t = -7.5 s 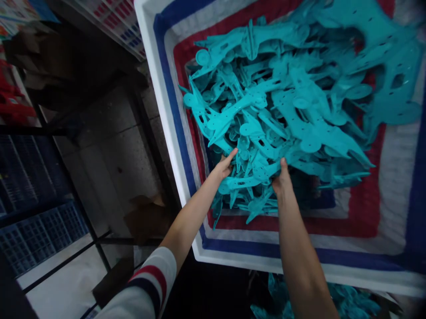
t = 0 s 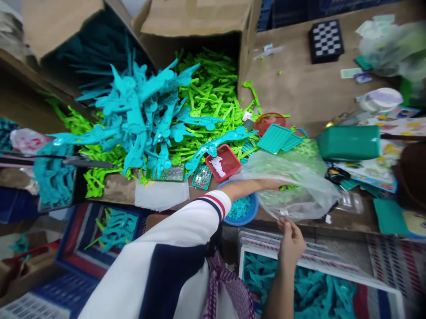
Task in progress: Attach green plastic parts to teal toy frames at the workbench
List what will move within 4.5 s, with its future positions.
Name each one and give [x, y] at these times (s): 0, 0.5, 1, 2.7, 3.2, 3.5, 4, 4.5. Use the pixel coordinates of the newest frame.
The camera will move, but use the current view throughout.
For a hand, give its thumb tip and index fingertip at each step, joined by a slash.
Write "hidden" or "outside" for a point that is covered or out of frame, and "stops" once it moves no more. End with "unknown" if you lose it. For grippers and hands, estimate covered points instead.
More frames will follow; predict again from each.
clear plastic bag of green parts: [293, 184] [288, 182] [282, 180] [282, 180] [282, 180] [282, 180] hidden hidden
handful of small green plastic parts: hidden hidden [257, 195] [94, 264] [87, 275] [74, 286] [75, 268] [87, 208]
teal toy frame: hidden hidden hidden hidden [167, 175] [155, 188] [157, 198] [157, 194]
right hand: [287, 222]/[284, 219] [277, 225]/[276, 221] [270, 216]/[270, 213] unknown

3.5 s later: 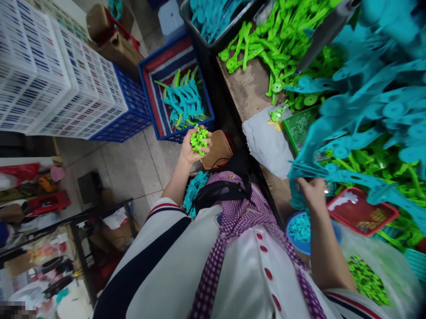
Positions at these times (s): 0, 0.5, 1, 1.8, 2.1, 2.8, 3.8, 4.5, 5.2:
handful of small green plastic parts: [198, 140] [206, 129] [250, 86] [220, 92] [224, 99] [224, 101] [240, 112] [257, 125] [284, 109]
teal toy frame: [311, 155] [263, 140] [269, 139] [268, 135] [268, 135] [268, 135] [270, 134] stops
left hand: [198, 129]/[202, 129] [207, 117]/[210, 117] [256, 72]/[261, 74] [227, 85]/[227, 86] [231, 94]/[231, 94] [231, 95]/[231, 96] [247, 110]/[248, 110] [271, 123]/[265, 126] [296, 106]/[293, 107]
right hand: [293, 178]/[302, 185] [265, 147]/[272, 137] [268, 145]/[275, 132] [226, 144]/[226, 148] unknown

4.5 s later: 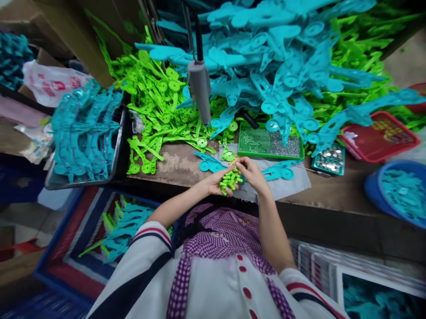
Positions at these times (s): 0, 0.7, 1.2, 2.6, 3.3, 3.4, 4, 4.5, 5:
handful of small green plastic parts: [230, 180] [229, 148] [235, 160] [237, 162] [217, 173] [201, 177] [189, 160] [189, 167] [196, 176]
left hand: [237, 166]/[238, 173] [234, 138]/[235, 140] [240, 148]/[242, 150] [243, 151]/[245, 155] [221, 160]/[222, 163] [206, 163]/[208, 166] [187, 150]/[188, 150] [187, 157]/[188, 158] [195, 165]/[195, 166]
right hand: [234, 162]/[235, 164] [293, 162]/[289, 165] [304, 163]/[300, 160] [287, 164]/[283, 162] [254, 170]/[254, 171] [250, 169]/[249, 170] [252, 173]/[253, 172] [218, 166]/[220, 166] [206, 158]/[206, 158]

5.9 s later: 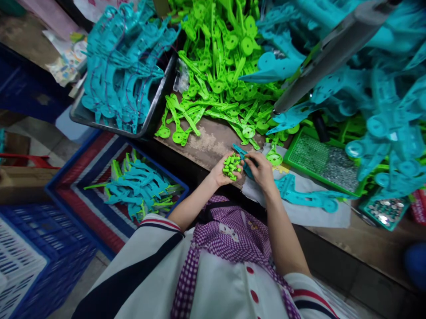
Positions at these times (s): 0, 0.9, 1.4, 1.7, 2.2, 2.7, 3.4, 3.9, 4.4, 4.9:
handful of small green plastic parts: [232, 166] [229, 170] [256, 187] [261, 188] [263, 182] [273, 178] [243, 204] [251, 196] [250, 171] [234, 162]
teal toy frame: [286, 188] [276, 183] outside outside outside outside outside hidden hidden hidden
teal toy frame: outside outside outside outside outside outside [306, 222] [305, 208] [305, 208] [300, 201]
left hand: [234, 154]/[236, 157] [235, 156]/[239, 160] [266, 169]/[264, 171] [271, 172]/[268, 174] [272, 169]/[270, 171] [284, 159]/[284, 166] [253, 186]/[254, 192] [263, 182]/[263, 189] [260, 154]/[264, 165] [240, 149]/[244, 155]
right hand: [246, 159]/[243, 158] [287, 201]/[288, 187] outside outside outside outside [350, 264]/[337, 249] [310, 199]/[300, 189] [265, 157]/[259, 156] [268, 158]/[265, 160]

